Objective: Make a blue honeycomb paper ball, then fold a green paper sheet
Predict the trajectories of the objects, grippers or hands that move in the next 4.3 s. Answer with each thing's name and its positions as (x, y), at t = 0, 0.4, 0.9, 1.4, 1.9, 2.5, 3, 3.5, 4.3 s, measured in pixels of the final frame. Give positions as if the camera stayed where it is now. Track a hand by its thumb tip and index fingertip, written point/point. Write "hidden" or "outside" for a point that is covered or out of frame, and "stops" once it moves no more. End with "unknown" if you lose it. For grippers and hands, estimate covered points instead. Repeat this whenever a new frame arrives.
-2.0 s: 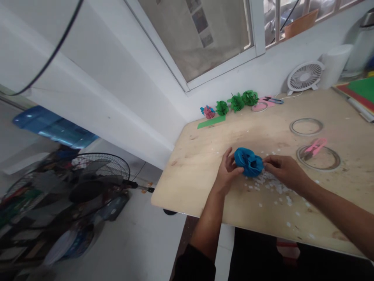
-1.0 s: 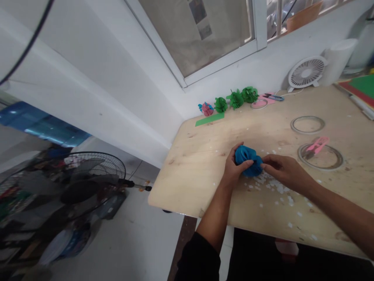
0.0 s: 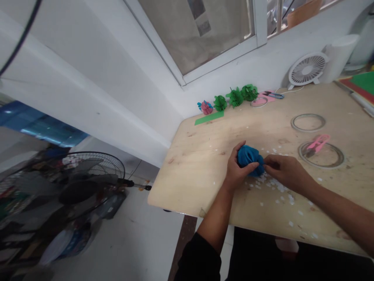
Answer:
left hand: (260, 164)/(245, 142) (258, 163)/(242, 142) (256, 161)/(240, 141) (258, 162)/(241, 141) (259, 163)/(242, 142) (261, 165)/(244, 142) (254, 163)/(239, 142) (259, 169)/(245, 143) (264, 172)/(248, 143)
right hand: (265, 166)/(265, 170) (264, 168)/(263, 169) (265, 163)/(259, 161) (265, 165)/(263, 167) (266, 165)/(265, 166) (268, 165)/(265, 162) (269, 158)/(265, 156) (266, 160)/(263, 161) (264, 161)/(261, 164)

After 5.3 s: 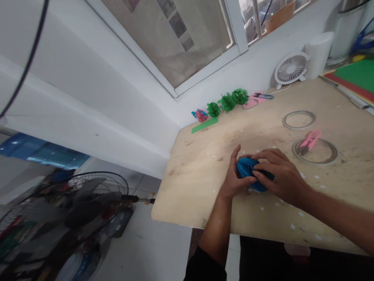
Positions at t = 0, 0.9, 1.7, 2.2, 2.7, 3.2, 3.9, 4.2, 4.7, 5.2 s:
blue honeycomb paper ball: (251, 172) (253, 172) (256, 171) (257, 171) (256, 168) (260, 170) (252, 162) (250, 162) stops
left hand: (256, 182)/(239, 147) (259, 182)/(241, 146) (267, 187)/(247, 147) (269, 187)/(249, 146) (269, 187)/(247, 145) (268, 188)/(254, 147) (264, 174)/(244, 146) stops
right hand: (255, 171)/(254, 173) (258, 168)/(255, 167) (259, 168)/(260, 170) (260, 168)/(261, 173) (262, 163)/(262, 165) (264, 162)/(265, 168) (264, 162)/(260, 159) (262, 163)/(258, 161) (261, 165)/(256, 165) (259, 166)/(255, 163)

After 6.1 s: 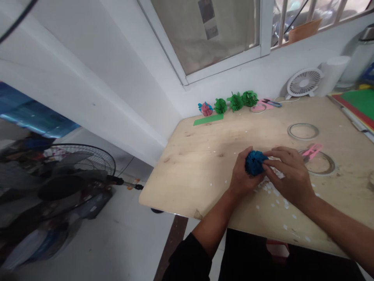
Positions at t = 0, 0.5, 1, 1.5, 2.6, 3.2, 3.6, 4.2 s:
left hand: (268, 174)/(252, 149) (268, 174)/(250, 148) (268, 174)/(251, 148) (267, 173)/(252, 148) (267, 169)/(252, 147) stops

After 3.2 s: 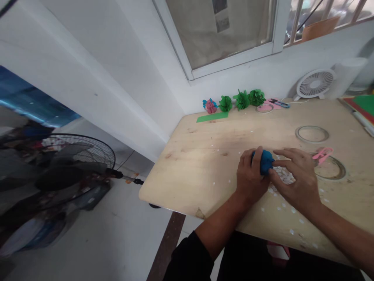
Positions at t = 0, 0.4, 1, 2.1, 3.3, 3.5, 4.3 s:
left hand: (272, 168)/(262, 148) (273, 168)/(263, 148) (274, 169)/(265, 149) (277, 176)/(254, 146) (275, 174)/(262, 154) (277, 176)/(261, 156) (276, 179)/(262, 151)
right hand: (271, 168)/(272, 166) (273, 167)/(273, 166) (274, 165)/(273, 166) (277, 162)/(275, 153) (280, 163)/(279, 164) (277, 165)/(277, 165) (276, 166)/(276, 166)

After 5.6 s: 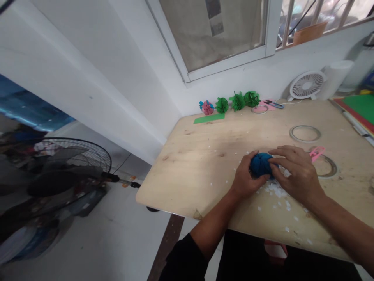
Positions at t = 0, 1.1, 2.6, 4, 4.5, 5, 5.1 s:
blue honeycomb paper ball: (261, 166) (265, 168) (260, 162) (255, 162) (252, 162) (247, 161) (247, 160)
left hand: (272, 177)/(258, 153) (272, 179)/(265, 155) (267, 174)/(254, 148) (261, 173)/(242, 143) (262, 175)/(234, 143) (251, 163)/(227, 143) (248, 161)/(227, 143)
right hand: (271, 164)/(268, 163) (271, 164)/(270, 168) (268, 164)/(265, 150) stops

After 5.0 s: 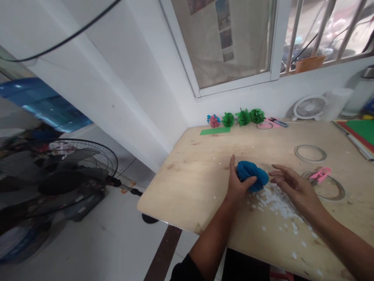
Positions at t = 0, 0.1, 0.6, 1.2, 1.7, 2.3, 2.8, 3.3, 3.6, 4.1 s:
blue honeycomb paper ball: (252, 176) (252, 175) (257, 176) (250, 171) (255, 175) (263, 180) stops
left hand: (256, 179)/(233, 157) (253, 177)/(233, 157) (259, 182)/(236, 156) (251, 176)/(250, 163) (253, 182)/(255, 167) (260, 185)/(262, 170) (262, 186)/(263, 170) (265, 185)/(262, 169) (266, 186)/(262, 169) (270, 189)/(260, 165)
right hand: (273, 177)/(271, 167) (274, 176)/(271, 168) (267, 183)/(260, 171) (271, 181)/(269, 167) (274, 177)/(271, 170) (277, 178)/(272, 175) (277, 179)/(272, 177) (274, 180)/(271, 180) stops

